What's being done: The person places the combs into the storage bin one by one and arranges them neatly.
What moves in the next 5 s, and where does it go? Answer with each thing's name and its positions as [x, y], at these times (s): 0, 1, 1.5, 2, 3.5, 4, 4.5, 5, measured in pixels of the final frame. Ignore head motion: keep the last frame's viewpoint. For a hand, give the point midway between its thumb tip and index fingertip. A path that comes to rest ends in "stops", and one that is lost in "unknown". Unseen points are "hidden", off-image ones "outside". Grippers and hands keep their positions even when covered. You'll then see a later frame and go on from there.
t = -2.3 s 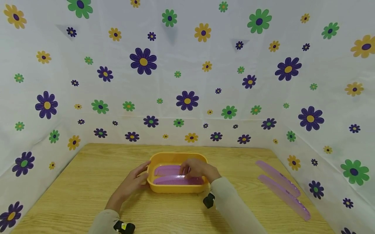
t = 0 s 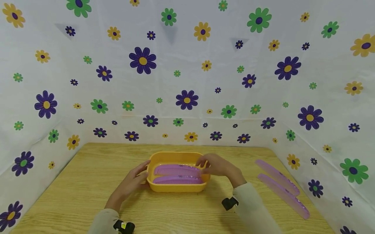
right hand: [200, 168] [233, 172] [249, 174] [259, 176] unknown

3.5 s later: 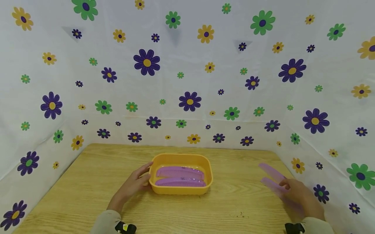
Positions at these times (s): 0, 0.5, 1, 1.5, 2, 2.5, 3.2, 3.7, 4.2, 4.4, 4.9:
translucent purple comb: hidden hidden [284, 196] [284, 195] [280, 193] [273, 189] [261, 178] [255, 173] [247, 168] [243, 166] [232, 164]

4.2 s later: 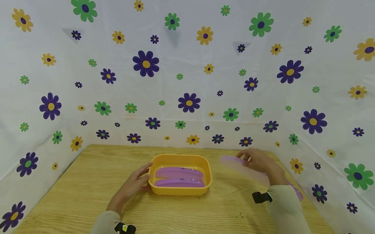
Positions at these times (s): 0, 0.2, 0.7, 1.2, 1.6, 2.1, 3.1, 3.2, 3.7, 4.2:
translucent purple comb: [245, 170] [241, 168] [230, 166] [221, 164] [216, 164] [208, 163] [191, 165] [190, 165] [184, 165] [181, 166]
right hand: [240, 160] [236, 159] [225, 157] [216, 157] [212, 156] [205, 155] [190, 158] [189, 158] [182, 158] [179, 159]

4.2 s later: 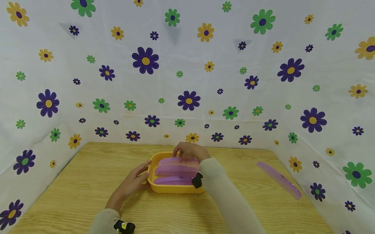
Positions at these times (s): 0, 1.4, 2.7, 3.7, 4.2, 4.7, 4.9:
translucent purple comb: [180, 164] [179, 167] [178, 170] stops
right hand: [179, 157] [178, 159] [179, 163] [178, 163] [184, 162] [196, 161] [201, 161]

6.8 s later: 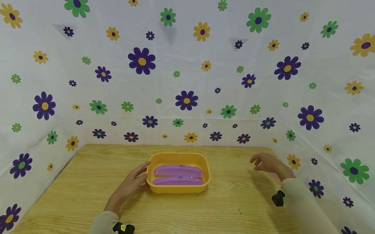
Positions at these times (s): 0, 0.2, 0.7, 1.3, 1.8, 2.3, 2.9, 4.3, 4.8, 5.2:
translucent purple comb: [275, 177] [275, 177] [275, 177] [278, 177] [278, 178] [276, 178] [273, 181] [262, 178] [258, 175] [253, 172]
right hand: [252, 164] [255, 165] [260, 165] [267, 167] [267, 168] [270, 171] [267, 174] [257, 167] [252, 165] [246, 163]

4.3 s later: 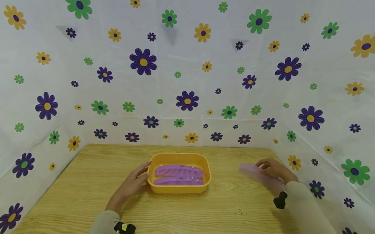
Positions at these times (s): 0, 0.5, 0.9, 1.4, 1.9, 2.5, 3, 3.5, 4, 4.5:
translucent purple comb: [263, 178] [259, 175] [254, 172] [247, 170] [240, 168] [231, 165] [219, 163] [209, 163] [202, 164] [193, 165]
right hand: [257, 167] [252, 165] [247, 163] [241, 161] [233, 159] [223, 155] [213, 154] [203, 155] [196, 157] [189, 157]

